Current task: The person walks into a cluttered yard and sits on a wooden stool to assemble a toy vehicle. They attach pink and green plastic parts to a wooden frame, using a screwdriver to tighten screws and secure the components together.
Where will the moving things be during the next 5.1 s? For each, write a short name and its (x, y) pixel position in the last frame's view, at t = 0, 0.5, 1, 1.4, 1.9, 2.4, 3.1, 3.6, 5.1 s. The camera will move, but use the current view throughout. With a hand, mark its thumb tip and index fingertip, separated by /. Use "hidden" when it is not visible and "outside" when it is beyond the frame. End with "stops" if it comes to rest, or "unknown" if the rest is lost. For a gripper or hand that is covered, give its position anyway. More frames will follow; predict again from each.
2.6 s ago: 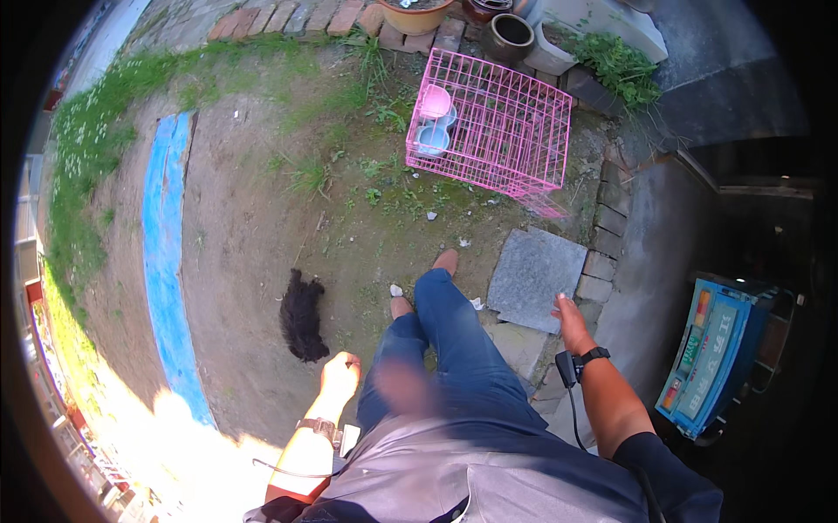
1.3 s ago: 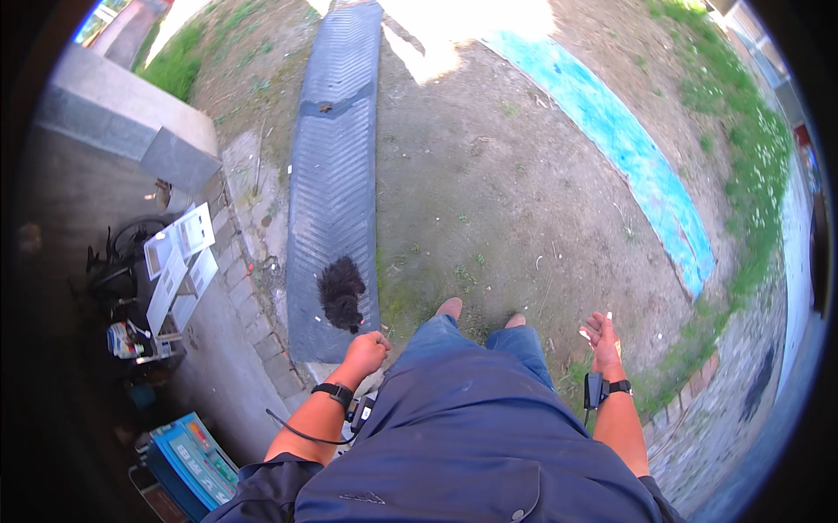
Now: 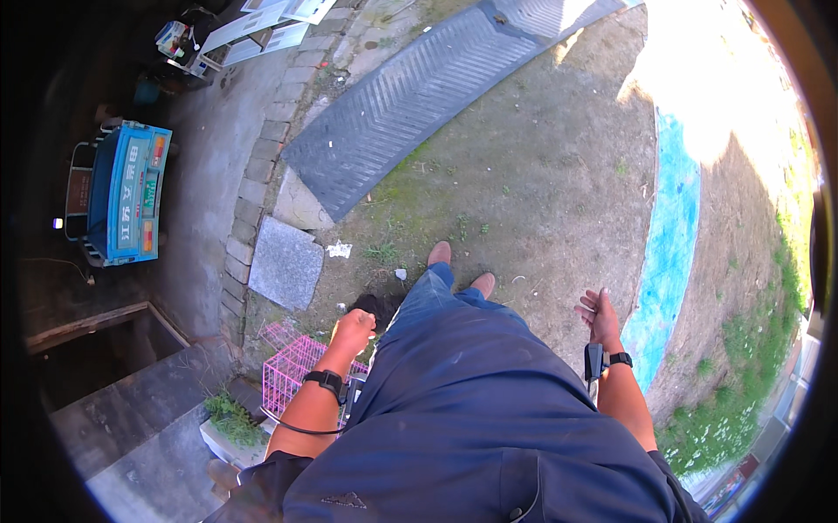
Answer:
left hand: (372, 316)/(372, 320) (371, 282)/(371, 287) (442, 117)/(440, 119) (669, 64)/(668, 68) (573, 31)/(565, 45) (649, 2)/(642, 10) (674, 9)/(669, 15) outside outside
right hand: (605, 289)/(585, 292) (603, 295)/(582, 296) (625, 225)/(613, 229) (626, 66)/(623, 58) (697, 96)/(693, 99) (722, 119)/(717, 126) (742, 76)/(738, 81) (742, 68)/(739, 71) outside/(713, 0)

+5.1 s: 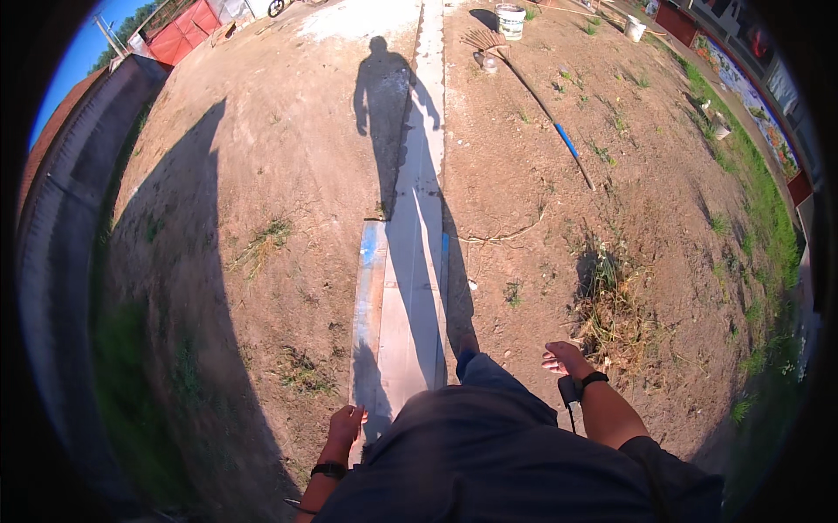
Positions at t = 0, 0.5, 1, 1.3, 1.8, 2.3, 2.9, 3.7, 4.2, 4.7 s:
left hand: (360, 405)/(364, 412) (348, 270)/(350, 277) (342, 139)/(342, 144) (350, 111)/(351, 116) (360, 49)/(360, 52) (372, 27)/(373, 29) outside outside outside outside
right hand: (547, 344)/(546, 349) (515, 200)/(515, 210) (487, 124)/(488, 134) (473, 64)/(475, 72) (464, 41)/(464, 47) (456, 13)/(457, 18) outside outside outside outside

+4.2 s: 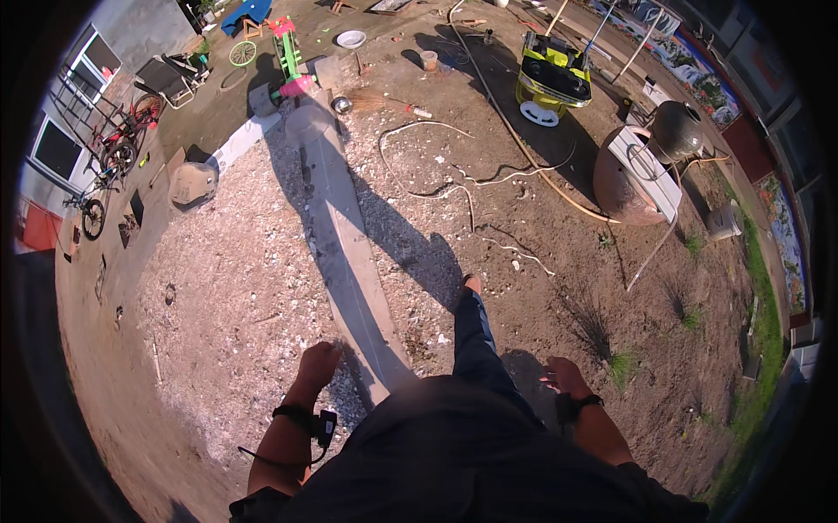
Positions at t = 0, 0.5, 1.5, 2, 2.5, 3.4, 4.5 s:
left hand: (338, 351)/(335, 356) (368, 244)/(368, 265) (385, 62)/(379, 69) (365, 36)/(361, 42) (351, 18)/(348, 25) outside/(339, 2) outside
right hand: (550, 361)/(546, 365) (546, 165)/(543, 171) (490, 37)/(491, 44) (457, 9)/(458, 15) outside/(429, 0) outside outside

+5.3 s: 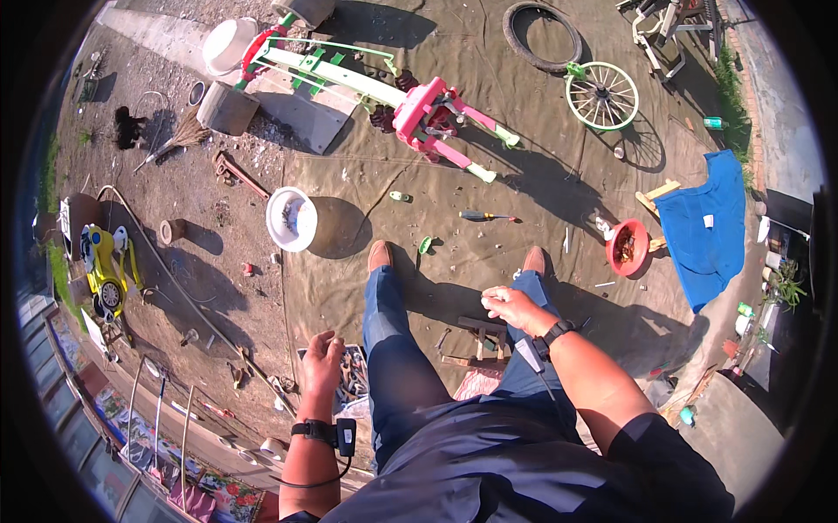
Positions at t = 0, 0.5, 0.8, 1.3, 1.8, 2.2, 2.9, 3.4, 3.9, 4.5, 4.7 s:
wooden stool with pink woven seat: (479, 363) (485, 365) (486, 368) (469, 357) (444, 326) (434, 306) (457, 297) stops
left hand: (337, 341)/(334, 334) (417, 317)/(415, 312) (423, 311)/(421, 307) (415, 291)/(414, 286) (403, 246)/(400, 239) (397, 214)/(393, 208) (389, 249)/(383, 239) (401, 231)/(398, 218) (386, 160)/(383, 151) (382, 135)/(380, 133) (380, 134)/(377, 133)
right hand: (482, 302)/(482, 297) (459, 371)/(464, 358) (461, 390)/(466, 385) (418, 377)/(421, 372) (403, 332)/(418, 337) (432, 284)/(436, 280) (502, 245)/(492, 239) (527, 245)/(519, 233) (480, 174)/(487, 155) (471, 185)/(471, 174) (472, 187)/(474, 176)

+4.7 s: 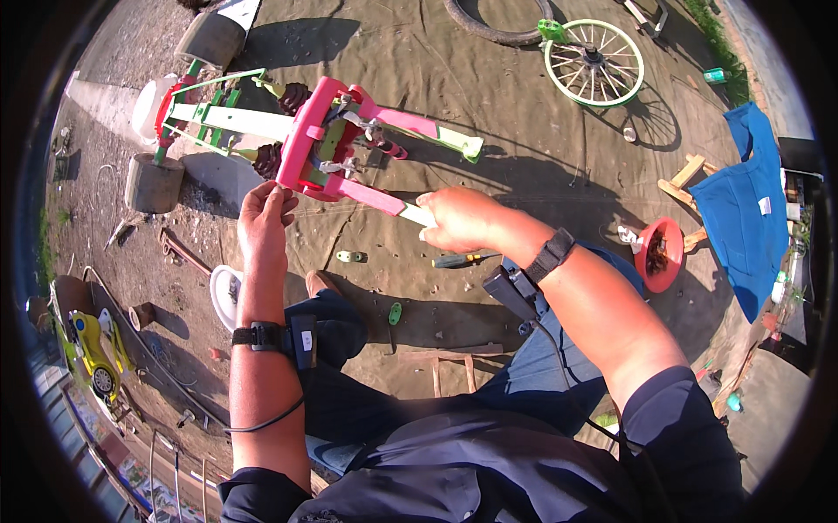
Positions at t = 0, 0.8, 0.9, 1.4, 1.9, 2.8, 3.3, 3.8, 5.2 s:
pink and green toy vehicle frame: (281, 127) (278, 129) (285, 128) (331, 122) (332, 122) (320, 122) (321, 120) (325, 121) (318, 123)
left hand: (276, 187)/(277, 184) (273, 197)/(270, 191) (272, 198)/(269, 193) (276, 199)/(272, 194) (269, 212)/(267, 205) (266, 220)/(264, 211) (257, 220)/(257, 211) (254, 216)/(255, 207) (246, 167)/(253, 162)
right hand: (428, 237)/(430, 219) (448, 233)/(441, 226) (454, 233)/(450, 224) (518, 221)/(499, 205) (514, 210)/(499, 193) (505, 207)/(503, 186) (505, 202)/(504, 183) (503, 203)/(508, 180) (377, 177)/(397, 97)

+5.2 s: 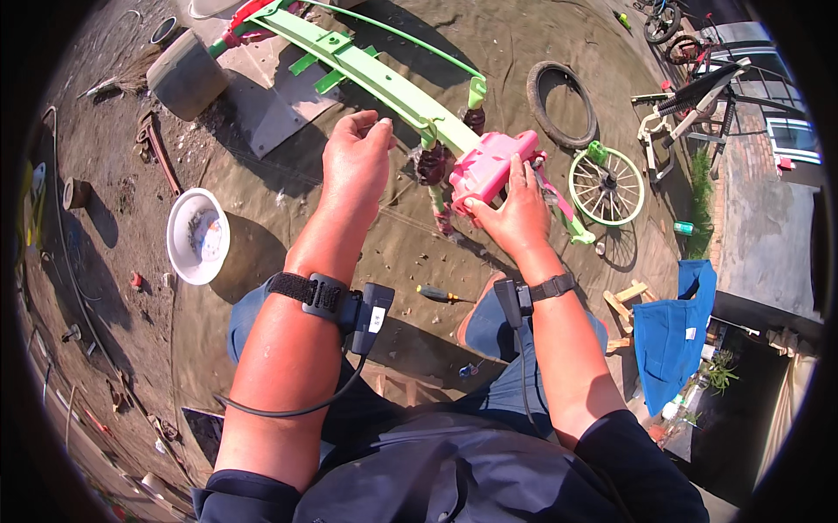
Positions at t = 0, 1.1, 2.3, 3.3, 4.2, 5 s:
pink and green toy vehicle frame: (443, 126) (447, 127) outside outside outside outside
left hand: (386, 119)/(378, 116) (382, 123)/(374, 116) (404, 131)/(383, 120) (414, 112)/(418, 109) (427, 124)/(436, 109) (415, 139)/(417, 111)
right hand: (472, 203)/(522, 155) (532, 282)/(551, 257) (666, 100)/(671, 86) unknown

